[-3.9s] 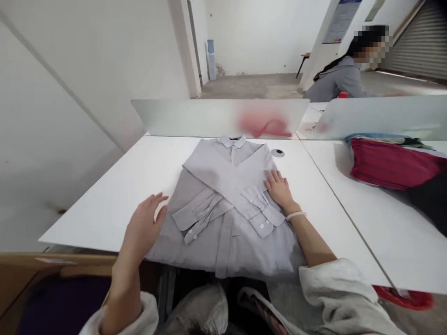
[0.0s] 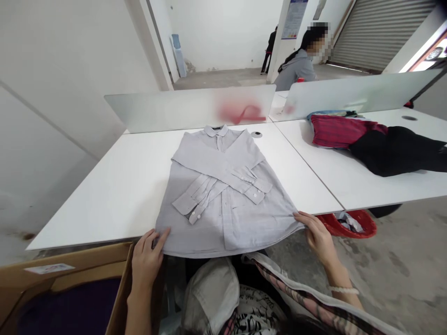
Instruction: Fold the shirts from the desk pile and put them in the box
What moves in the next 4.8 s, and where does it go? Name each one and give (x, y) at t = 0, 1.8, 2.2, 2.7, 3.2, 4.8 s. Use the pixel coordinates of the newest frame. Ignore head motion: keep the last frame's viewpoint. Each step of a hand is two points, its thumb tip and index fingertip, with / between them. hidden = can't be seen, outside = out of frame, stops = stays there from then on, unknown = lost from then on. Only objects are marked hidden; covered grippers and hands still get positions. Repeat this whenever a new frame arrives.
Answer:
light grey button-up shirt: (223, 193) (229, 170) (226, 173) stops
left hand: (157, 244)/(170, 228) (148, 141)/(148, 143) (180, 142)/(179, 148) (186, 148)/(184, 155) (208, 150)/(200, 154) (203, 144)/(193, 153)
right hand: (308, 228)/(293, 218) (298, 123)/(295, 125) (265, 139)/(264, 142) (258, 141)/(257, 140) unknown

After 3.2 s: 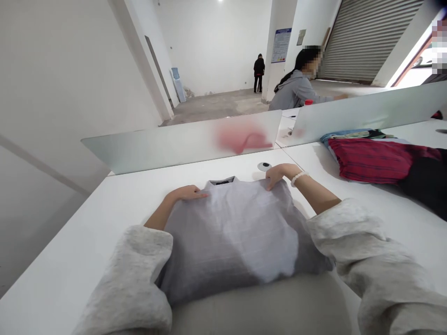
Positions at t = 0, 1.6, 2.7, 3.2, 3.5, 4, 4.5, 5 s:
light grey button-up shirt: (234, 237) (234, 239) (220, 240) (236, 238) (238, 236) (231, 232) stops
left hand: (207, 198)/(197, 202) (200, 189)/(189, 199) (188, 187)/(193, 184) (207, 219)/(209, 207) (213, 238)/(214, 220) (173, 213)/(169, 216) (171, 211)/(167, 209) (174, 212)/(170, 205)

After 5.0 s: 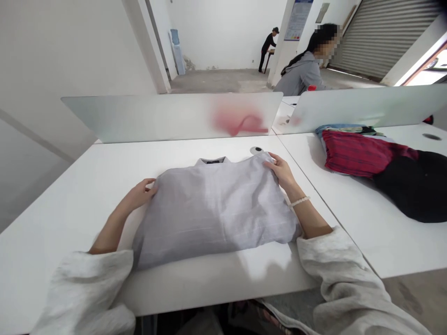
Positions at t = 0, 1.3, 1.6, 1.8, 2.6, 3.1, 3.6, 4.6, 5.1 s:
light grey button-up shirt: (217, 209) (233, 205) (233, 200) (233, 199) (218, 209) (218, 209) (217, 208) (219, 208) (218, 220)
left hand: (161, 184)/(159, 178) (241, 171)/(238, 173) (230, 162)/(226, 163) (230, 159)/(225, 160) (199, 188)/(200, 184) (149, 288)/(139, 261) (182, 253)/(183, 232) (178, 237)/(170, 221) (179, 250)/(171, 232)
right hand: (264, 162)/(265, 155) (269, 153)/(263, 148) (273, 147)/(268, 145) (274, 147)/(270, 144) (242, 178)/(240, 169) (253, 181)/(252, 168) (262, 243)/(258, 222) (261, 229)/(263, 211) (265, 240)/(266, 221)

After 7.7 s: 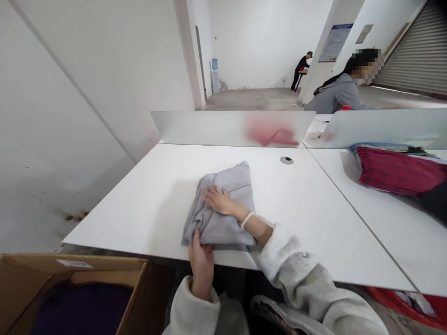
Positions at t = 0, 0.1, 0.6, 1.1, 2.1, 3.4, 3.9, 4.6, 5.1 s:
left hand: (197, 227)/(195, 220) (199, 227)/(191, 219) (203, 220)/(201, 220) (188, 228)/(187, 225) (209, 183)/(206, 186) (222, 218)/(219, 206) unknown
right hand: (211, 189)/(212, 180) (205, 198)/(206, 189) (237, 239)/(233, 213) (254, 247)/(241, 226) (261, 247)/(243, 233) (226, 213)/(223, 197) (227, 179)/(229, 168) (231, 177)/(232, 170) (241, 177)/(247, 183)

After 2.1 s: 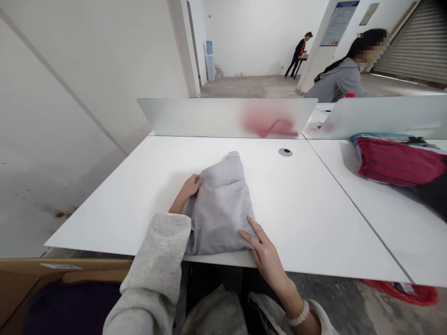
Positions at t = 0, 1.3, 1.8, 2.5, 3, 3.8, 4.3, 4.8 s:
light grey button-up shirt: (221, 207) (220, 206) (220, 206) (220, 206) (222, 206) (225, 204) (227, 197) (222, 193)
left hand: (204, 179)/(201, 182) (218, 216)/(215, 203) unknown
right hand: (258, 244)/(240, 231) (222, 212)/(219, 194) (222, 174)/(225, 162) (227, 172)/(228, 164) (238, 172)/(243, 178) (228, 177)/(226, 172) (234, 168)/(228, 160) (233, 160)/(228, 146)

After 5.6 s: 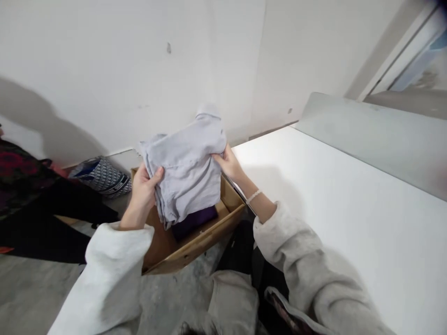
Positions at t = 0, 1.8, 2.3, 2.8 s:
light grey button-up shirt: (187, 167) (187, 198) stops
left hand: (165, 168)/(159, 160) (195, 207)/(193, 205) (199, 195)/(199, 195) (283, 207)/(288, 206)
right hand: (212, 152)/(212, 138) (196, 198)/(197, 197) (194, 205)/(198, 203) (301, 209)/(299, 211)

